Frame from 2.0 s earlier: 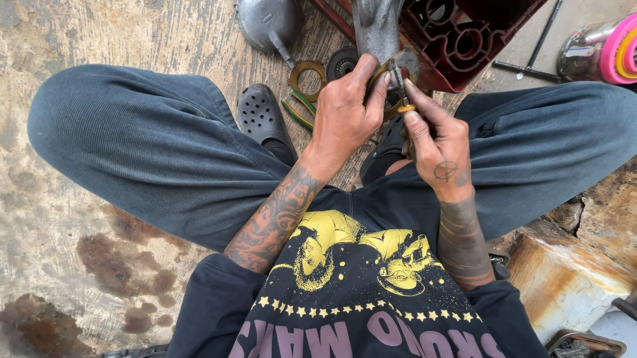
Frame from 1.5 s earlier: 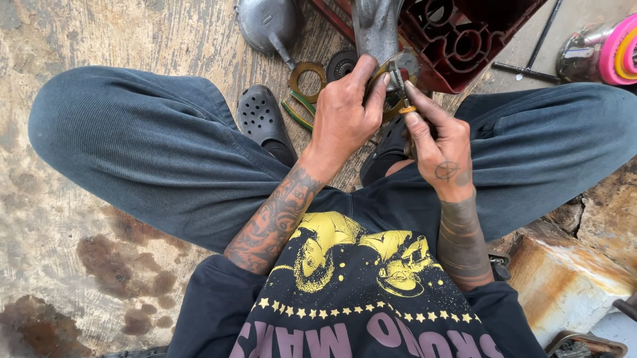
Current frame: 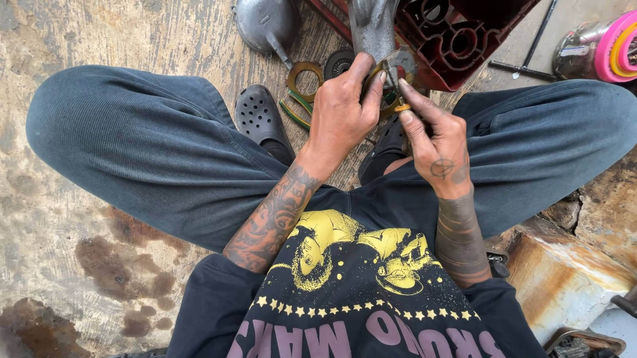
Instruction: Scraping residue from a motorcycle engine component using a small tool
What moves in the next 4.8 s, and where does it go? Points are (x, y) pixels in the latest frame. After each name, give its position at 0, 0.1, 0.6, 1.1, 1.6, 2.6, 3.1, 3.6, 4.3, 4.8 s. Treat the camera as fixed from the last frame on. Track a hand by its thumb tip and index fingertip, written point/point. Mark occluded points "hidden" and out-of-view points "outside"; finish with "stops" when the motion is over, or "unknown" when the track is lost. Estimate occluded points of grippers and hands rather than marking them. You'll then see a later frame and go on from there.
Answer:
flat steel ring plate with yellow-brown residue: (389, 84) (387, 83) (388, 83) (391, 99) (389, 132) (407, 137) (415, 143) (431, 146) (401, 98) (388, 64)
screwdriver with black and orange handle: (402, 107) (407, 102) (407, 105) (426, 121) (428, 132) (452, 131) (460, 131) (483, 133) (477, 125) (424, 129)
left hand: (383, 77)/(370, 80) (382, 77)/(370, 78) (383, 78)/(371, 79) (363, 92)/(367, 85) (387, 112)/(378, 129) (377, 129)/(394, 120) (368, 123)/(393, 129) (389, 154)/(407, 130) (372, 111)/(373, 93) (370, 81)/(356, 76)
right hand: (405, 113)/(403, 81) (410, 107)/(410, 77) (409, 110)/(408, 79) (444, 124)/(428, 92) (405, 148)/(423, 105) (432, 141)/(444, 101) (441, 145)/(449, 105) (469, 148)/(477, 107) (469, 121)/(473, 99) (424, 135)/(422, 104)

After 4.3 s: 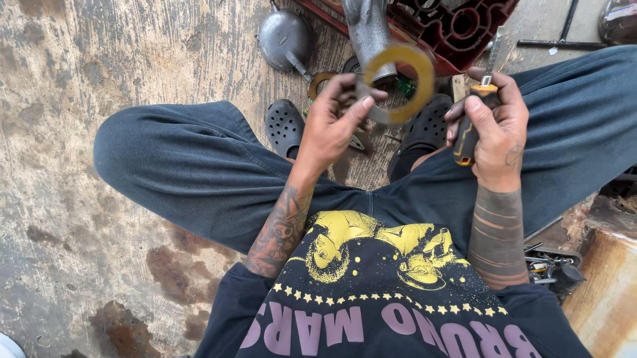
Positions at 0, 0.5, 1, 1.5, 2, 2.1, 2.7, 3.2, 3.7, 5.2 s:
flat steel ring plate with yellow-brown residue: (395, 84) (378, 55) (372, 37) (383, 53) (383, 57) (382, 57) (382, 58) (380, 55) (379, 45) (385, 47)
screwdriver with black and orange handle: (481, 99) (429, 112) (427, 101) (423, 105) (416, 123) (415, 123) (405, 126) (413, 122) stops
left hand: (368, 100)/(368, 84) (363, 73)/(351, 71) (352, 54)/(345, 56) (371, 71)/(361, 72) (368, 75)/(358, 70) (369, 75)/(355, 65) (374, 76)/(361, 39) (364, 65)/(346, 26) (370, 62)/(347, 23) (393, 86)/(364, 38)
right hand: (471, 96)/(474, 75) (428, 119)/(424, 89) (419, 110)/(424, 78) (423, 118)/(420, 85) (425, 132)/(412, 100) (424, 129)/(409, 97) (404, 130)/(399, 97) (413, 128)/(409, 93) (409, 121)/(408, 85) (412, 123)/(409, 87)

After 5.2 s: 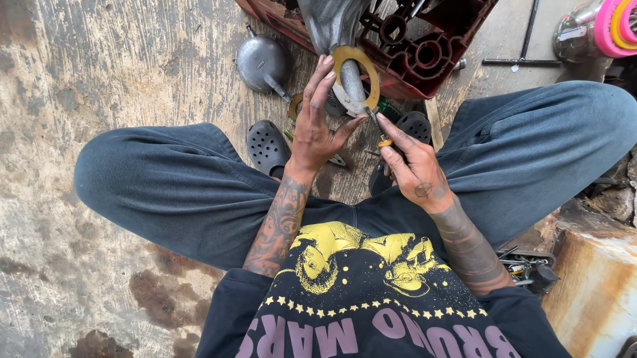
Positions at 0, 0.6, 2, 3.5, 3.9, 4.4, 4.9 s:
flat steel ring plate with yellow-brown residue: (354, 82) (356, 79) (358, 80) (359, 78) (360, 75) (363, 102) (371, 127)
screwdriver with black and orange handle: (385, 144) (400, 133) (405, 127) (406, 123) (403, 128) (415, 119) (427, 134)
left hand: (365, 116)/(334, 75) (364, 111)/(342, 71) (363, 110)/(354, 85) (362, 109)/(352, 89) (362, 110)/(350, 90) (368, 147)/(342, 128) (377, 173)/(343, 157)
right hand: (385, 149)/(380, 116) (399, 137)/(389, 106) (402, 134)/(390, 101) (404, 129)/(394, 99) (405, 132)/(390, 103) (397, 131)/(403, 96) (408, 155)/(415, 113)

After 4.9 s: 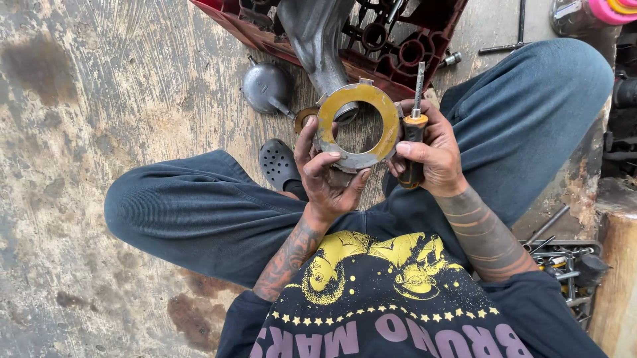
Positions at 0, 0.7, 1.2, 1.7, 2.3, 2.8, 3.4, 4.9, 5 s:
flat steel ring plate with yellow-brown residue: (358, 126) (345, 145) (352, 160) (335, 121) (341, 106) (338, 105) (338, 103) (342, 109) (341, 109)
screwdriver with black and orange handle: (414, 126) (390, 140) (401, 136) (392, 138) (396, 138) (390, 152) (381, 138) (384, 112) (384, 112)
left hand: (369, 169)/(334, 158) (361, 144)/(311, 120) (332, 142)/(343, 131) (320, 111)/(321, 97) (316, 102)/(313, 88) (317, 103)/(312, 88) (320, 102)/(314, 89) (318, 118)/(316, 112) (317, 117)/(297, 99)
right hand: (398, 148)/(399, 108) (376, 157)/(372, 124) (388, 154)/(382, 120) (386, 149)/(383, 110) (395, 145)/(390, 113) (390, 172)/(385, 132) (383, 151)/(374, 121) (370, 120)/(383, 96) (370, 122)/(383, 97)

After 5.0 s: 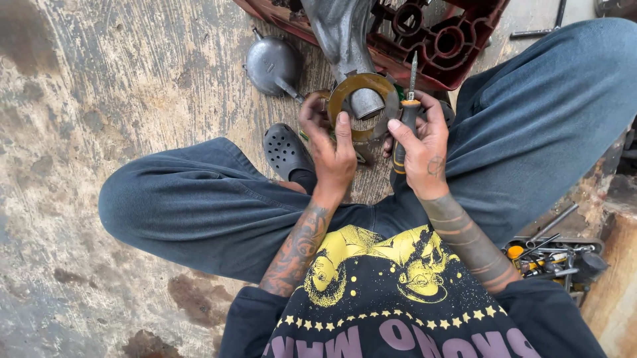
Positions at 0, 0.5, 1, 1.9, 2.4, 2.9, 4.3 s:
flat steel ring plate with yellow-brown residue: (362, 107) (368, 100) (371, 106) (365, 97) (382, 118) (378, 111) (383, 105)
screwdriver with black and orange handle: (409, 112) (409, 113) (430, 153) (426, 168) (430, 163) (420, 140) (419, 125)
left hand: (337, 117)/(314, 95) (381, 142)/(368, 59) (379, 143)/(377, 57) (380, 140)/(371, 52) (388, 161)/(382, 81) (386, 159)/(384, 56) (387, 151)/(393, 58)
right hand: (393, 122)/(409, 94) (390, 123)/(408, 96) (420, 166)/(430, 135) (417, 181)/(428, 142) (425, 176)/(436, 134) (422, 165)/(413, 123) (425, 153)/(413, 110)

